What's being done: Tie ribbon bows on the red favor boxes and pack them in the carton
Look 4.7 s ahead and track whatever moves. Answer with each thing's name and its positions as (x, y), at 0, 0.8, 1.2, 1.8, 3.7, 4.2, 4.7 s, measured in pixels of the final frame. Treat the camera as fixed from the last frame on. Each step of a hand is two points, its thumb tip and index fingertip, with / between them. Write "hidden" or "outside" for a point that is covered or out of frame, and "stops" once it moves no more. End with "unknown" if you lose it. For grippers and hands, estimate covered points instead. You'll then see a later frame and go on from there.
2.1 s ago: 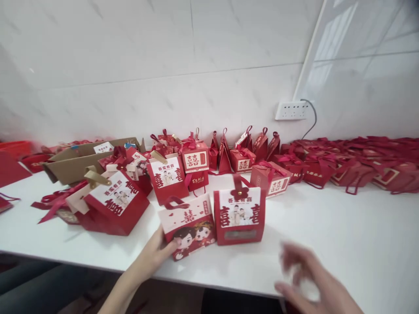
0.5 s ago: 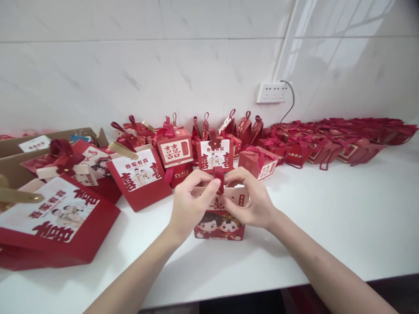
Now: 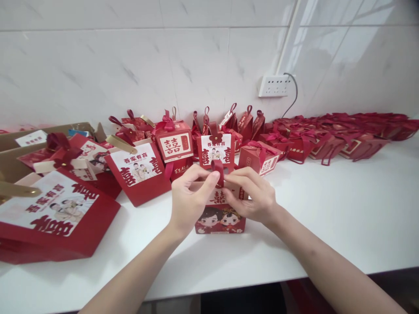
cartoon couple favor box with red strap: (220, 210) (219, 211) (220, 210) (221, 210) (224, 182) (226, 185) (123, 206)
left hand: (217, 173)/(216, 183) (217, 186)/(212, 183) (217, 186)/(213, 187) (218, 185)/(216, 187) (221, 188)/(203, 167) (184, 166)/(192, 173) (219, 189)/(225, 201)

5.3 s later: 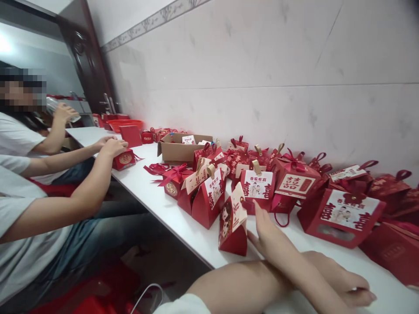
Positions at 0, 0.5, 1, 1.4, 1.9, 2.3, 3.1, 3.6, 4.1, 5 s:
cartoon couple favor box with red strap: (233, 223) (227, 213) (236, 205) stops
red favor box with white flap and gold strap: (209, 199) (209, 199) (209, 199) (208, 191) (322, 161) (327, 245) (328, 254) (328, 255) (328, 257) (328, 259)
left hand: (378, 305)/(366, 299) (358, 288)/(343, 285) unknown
right hand: (248, 230)/(250, 201) (228, 230)/(236, 209) (313, 227)/(305, 232) (297, 238)/(291, 246) (362, 224)/(342, 222) (365, 233)/(376, 221) (362, 241)/(370, 236) (366, 242)/(366, 235) (361, 238)/(358, 239) (357, 236)/(351, 238)

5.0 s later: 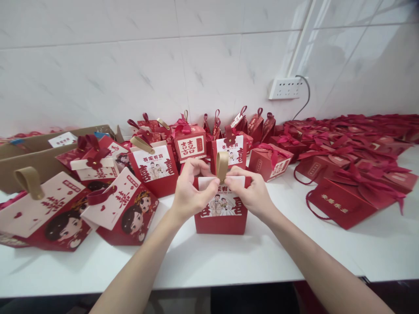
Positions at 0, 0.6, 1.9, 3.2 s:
red favor box with white flap and gold strap: (221, 206) (221, 206) (217, 190) (234, 175)
left hand: (217, 181)/(209, 172) (217, 181)/(207, 172) (201, 163)/(194, 157) (222, 188)/(207, 160)
right hand: (224, 180)/(223, 183) (224, 181)/(224, 186) (227, 180)/(222, 172) (245, 159)/(229, 167)

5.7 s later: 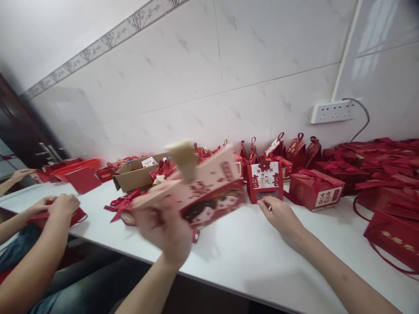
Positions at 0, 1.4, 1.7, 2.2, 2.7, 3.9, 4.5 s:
cartoon couple favor box with gold strap: (195, 195) (254, 217) stops
left hand: (155, 199)/(158, 197) (251, 186)/(251, 191) (250, 186)/(251, 191) (252, 186)/(253, 191) (252, 186)/(253, 191) (253, 200)/(251, 196) (254, 198)/(251, 199)
right hand: (260, 201)/(260, 209) (262, 200)/(252, 191) (263, 200)/(251, 194) (263, 200)/(256, 197) (264, 199)/(256, 199) (260, 197)/(261, 199) (259, 197)/(261, 199)

